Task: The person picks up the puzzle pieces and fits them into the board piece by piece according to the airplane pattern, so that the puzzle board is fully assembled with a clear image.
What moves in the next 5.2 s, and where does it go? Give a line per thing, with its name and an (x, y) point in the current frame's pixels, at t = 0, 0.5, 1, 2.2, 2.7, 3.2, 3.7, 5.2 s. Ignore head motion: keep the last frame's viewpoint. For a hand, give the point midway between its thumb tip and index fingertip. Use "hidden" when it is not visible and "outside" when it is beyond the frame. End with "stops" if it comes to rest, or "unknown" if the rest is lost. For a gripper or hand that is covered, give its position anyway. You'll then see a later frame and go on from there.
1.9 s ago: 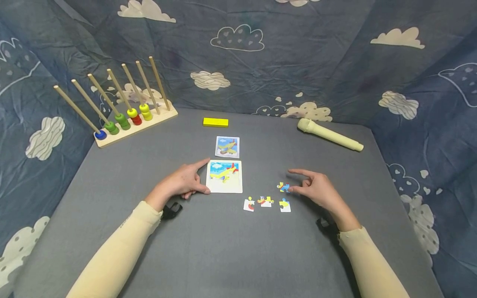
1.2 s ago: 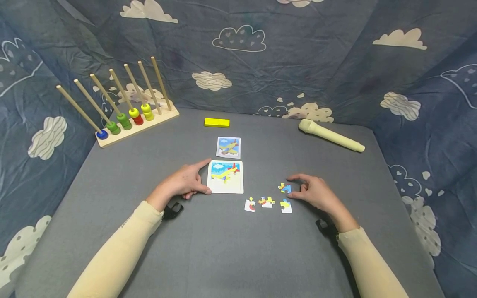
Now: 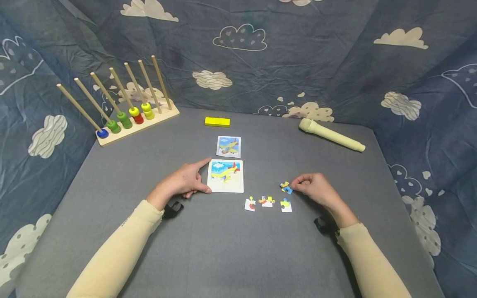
blue and yellow puzzle piece: (287, 188) (272, 180) (239, 175) stops
right hand: (298, 186) (283, 176) (250, 170) (245, 175) (243, 174) (241, 178) (245, 177) (259, 204)

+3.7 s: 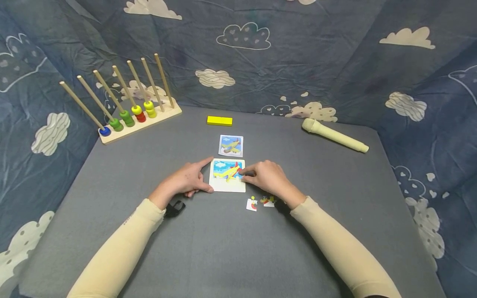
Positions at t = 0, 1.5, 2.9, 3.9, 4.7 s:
white puzzle piece with red patch: (252, 204) (252, 203) (219, 180) stops
right hand: (247, 176) (261, 204) (229, 180) (226, 181) (225, 181)

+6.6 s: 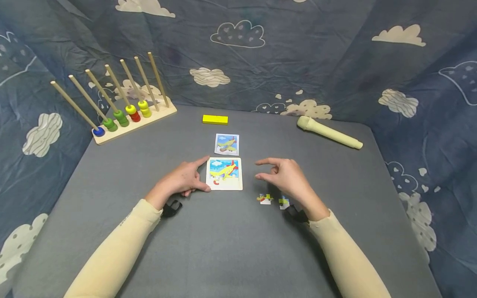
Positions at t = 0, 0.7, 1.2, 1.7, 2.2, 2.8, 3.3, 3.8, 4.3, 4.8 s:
white, red and yellow puzzle piece: (265, 199) (265, 199) (263, 196) (237, 178) (226, 181) stops
right hand: (262, 171) (275, 198) (273, 196) (249, 178) (238, 179) (236, 182) (234, 181) (235, 182) (230, 183) (236, 181)

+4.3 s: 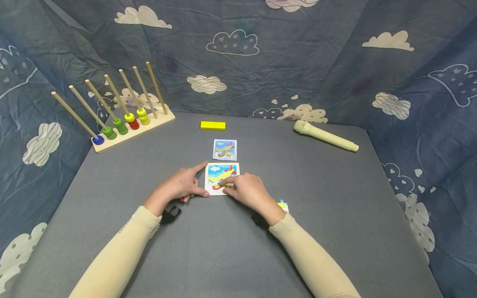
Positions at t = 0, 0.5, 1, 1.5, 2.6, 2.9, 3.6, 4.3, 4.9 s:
white and yellow puzzle piece with blue tab: (284, 206) (284, 206) (284, 206) (284, 206) (283, 206) (281, 206) (245, 182) (234, 185) (234, 185)
right hand: (228, 187) (234, 185) (231, 185) (230, 184) (292, 205) (291, 207) (255, 184) (244, 186) (242, 187)

